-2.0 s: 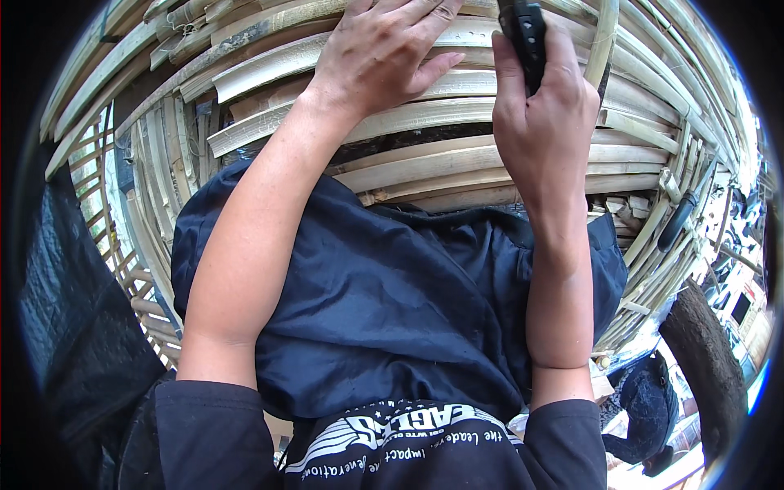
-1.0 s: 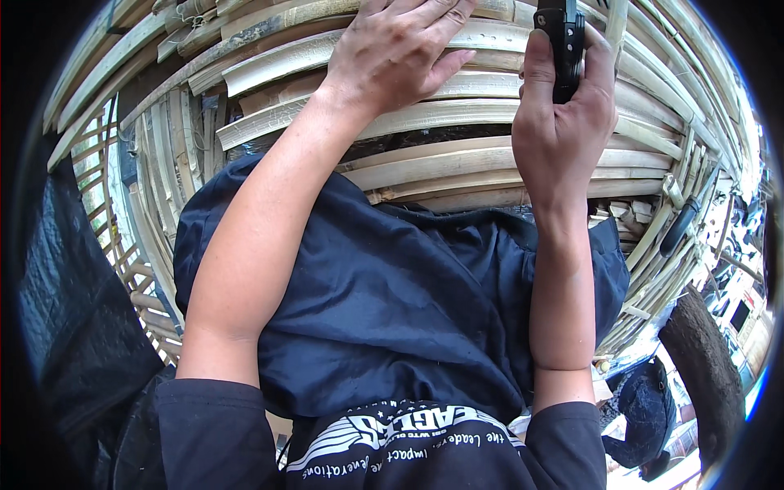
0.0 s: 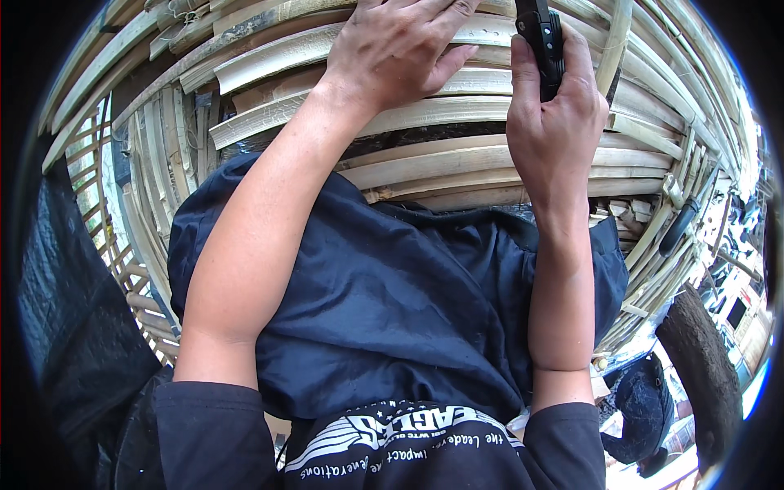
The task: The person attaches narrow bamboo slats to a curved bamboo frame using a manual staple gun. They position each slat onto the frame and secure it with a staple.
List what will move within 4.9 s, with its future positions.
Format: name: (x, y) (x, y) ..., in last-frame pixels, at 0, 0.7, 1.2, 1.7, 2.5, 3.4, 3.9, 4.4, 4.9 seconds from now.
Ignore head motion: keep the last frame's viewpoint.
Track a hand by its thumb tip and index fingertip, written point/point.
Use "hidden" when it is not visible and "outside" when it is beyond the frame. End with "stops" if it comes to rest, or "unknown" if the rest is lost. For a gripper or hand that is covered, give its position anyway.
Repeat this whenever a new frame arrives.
black multi-tool claw hammer: (541, 37) (535, 37) (531, 36) (555, 49) (569, 42) (600, 58) (598, 49) (573, 44) (567, 45)
left hand: (472, 44)/outside (472, 41)/outside (469, 39)/outside (474, 40)/outside (476, 36)/outside (473, 38)/outside (474, 38)/outside (471, 37)/outside outside
right hand: (513, 38)/(532, 29) (522, 38)/(545, 7) (501, 44)/(542, 18) (512, 43)/(553, 40) (513, 51)/(549, 47) (532, 39)/(566, 50) (534, 37)/(557, 44) (540, 41)/(553, 48) (532, 42)/(546, 43)

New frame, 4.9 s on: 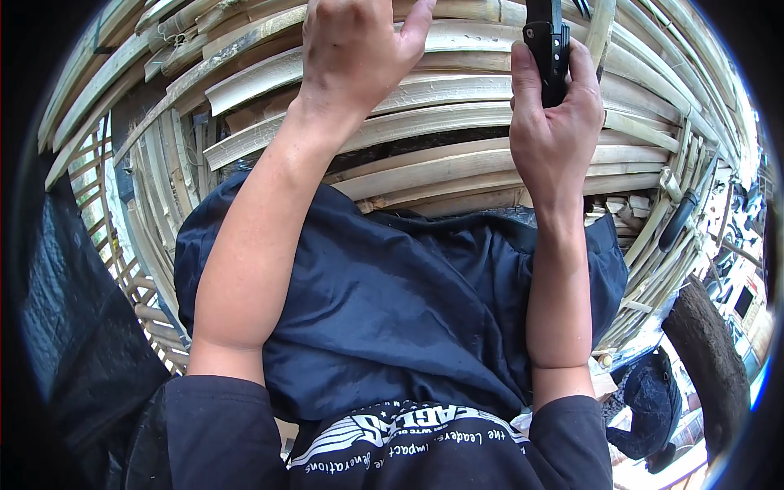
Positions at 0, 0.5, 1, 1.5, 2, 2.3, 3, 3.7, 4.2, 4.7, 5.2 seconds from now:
black multi-tool claw hammer: (548, 44) (539, 43) (534, 45) (528, 46) (519, 45) (527, 43) (502, 48) (528, 16) (570, 39) (520, 47) (493, 45)
left hand: outside outside (457, 2)/outside outside outside outside outside outside outside stops
right hand: (511, 45)/(527, 44) (503, 48)/(518, 47) (500, 49)/(516, 44) (495, 52)/(510, 46) (485, 50)/(505, 43) (489, 46)/(516, 36) (480, 59)/(514, 37) (490, 55)/(526, 18) (502, 52)/(547, 23) (490, 57)/(520, 31) (477, 56)/(505, 39)

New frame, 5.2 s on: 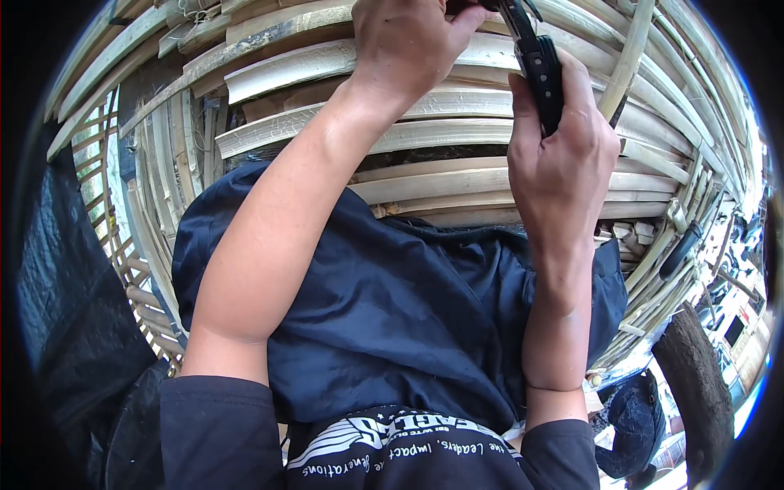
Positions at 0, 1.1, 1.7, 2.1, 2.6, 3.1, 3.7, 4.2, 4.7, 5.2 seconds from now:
black multi-tool claw hammer: (538, 64) (566, 60) (554, 68) (625, 71) (560, 66) (553, 68) stops
left hand: (492, 5)/(483, 1) (493, 4)/(484, 3) (496, 4)/(487, 2) (508, 10)/outside outside outside outside outside outside (488, 9)/outside
right hand: (521, 72)/(551, 59) (529, 67)/(557, 63) (524, 74)/(546, 74) (592, 69)/(597, 81) (536, 67)/(551, 62) (528, 70)/(544, 68) stops

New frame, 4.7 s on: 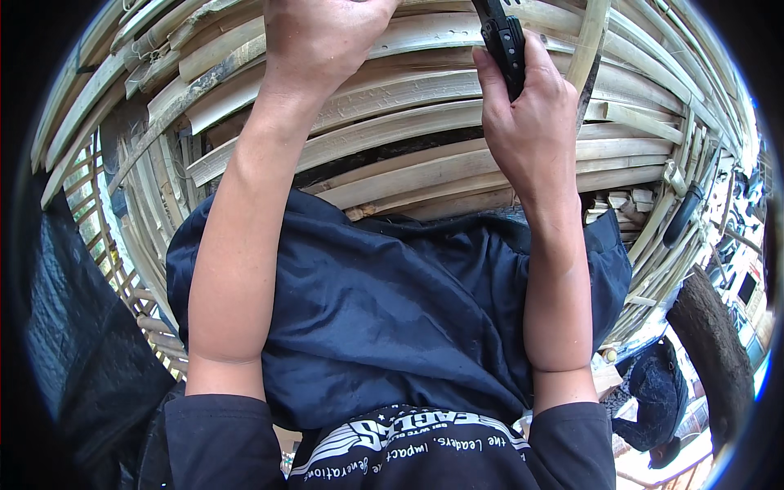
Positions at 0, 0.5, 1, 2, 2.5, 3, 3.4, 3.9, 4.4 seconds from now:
black multi-tool claw hammer: (503, 40) (506, 39) (504, 42) (502, 45) (538, 40) (538, 40) (543, 42) (535, 43) (550, 45)
narrow bamboo slat with dark stains: (228, 66) (228, 66) (228, 66) (228, 66) (228, 66) (228, 66) (246, 61) (230, 59) (233, 55)
small metal nail: hidden hidden hidden hidden (438, 7) (423, 8) (415, 11) hidden hidden
left hand: outside outside outside outside (432, 4)/outside (404, 8)/(408, 2) (418, 14)/(418, 5) outside outside
right hand: (473, 45)/(496, 47) (478, 49)/(496, 41) (473, 47)/(495, 48) (471, 47)/(492, 46) (502, 37)/(508, 59) (506, 35)/(509, 46) (477, 40)/(511, 50) (464, 50)/(496, 32) (488, 28)/(512, 31)

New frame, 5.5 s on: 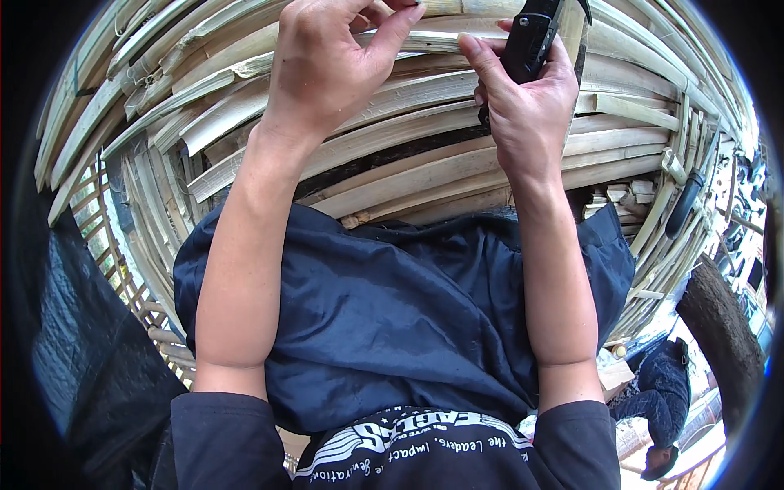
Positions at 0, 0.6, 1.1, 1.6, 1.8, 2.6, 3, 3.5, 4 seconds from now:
black multi-tool claw hammer: (529, 40) (535, 41) (533, 42) (531, 42) (532, 42) (529, 44) (527, 10) (540, 17) (537, 31)
narrow bamboo slat with dark stains: (224, 76) (229, 74) (231, 73) (234, 72) (236, 72) (240, 72) (227, 63) (232, 52) (237, 51)
small metal nail: (420, 5) (430, 13) (436, 23) (433, 22) (434, 24) (436, 29) (420, 8) outside hidden
left hand: (411, 8)/(411, 2) (429, 28)/(430, 18) (427, 33)/(430, 21) (430, 31)/(432, 23) (428, 31)/(430, 24) (429, 37)/(430, 31) (418, 7)/outside outside outside

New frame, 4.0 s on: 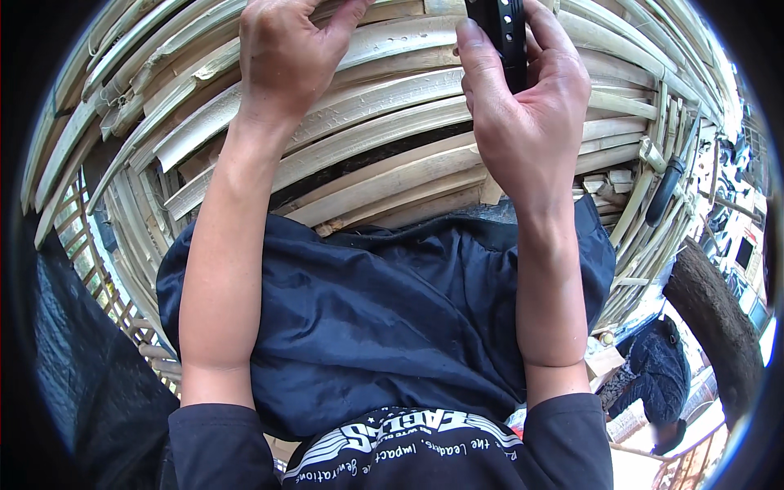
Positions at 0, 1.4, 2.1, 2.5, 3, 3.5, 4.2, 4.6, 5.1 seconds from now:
black multi-tool claw hammer: (502, 27) (466, 31) (516, 23) (518, 18) (472, 27) (452, 28) (503, 23) (480, 26) (479, 26)
narrow bamboo slat with dark stains: (202, 69) (187, 83) (195, 83) (192, 80) (187, 86) stops
right hand: (462, 15)/outside (420, 38)/(450, 1) (482, 14)/outside (484, 9)/outside (438, 34)/outside (434, 28)/outside (449, 31)/outside (455, 24)/outside (446, 33)/(471, 4)

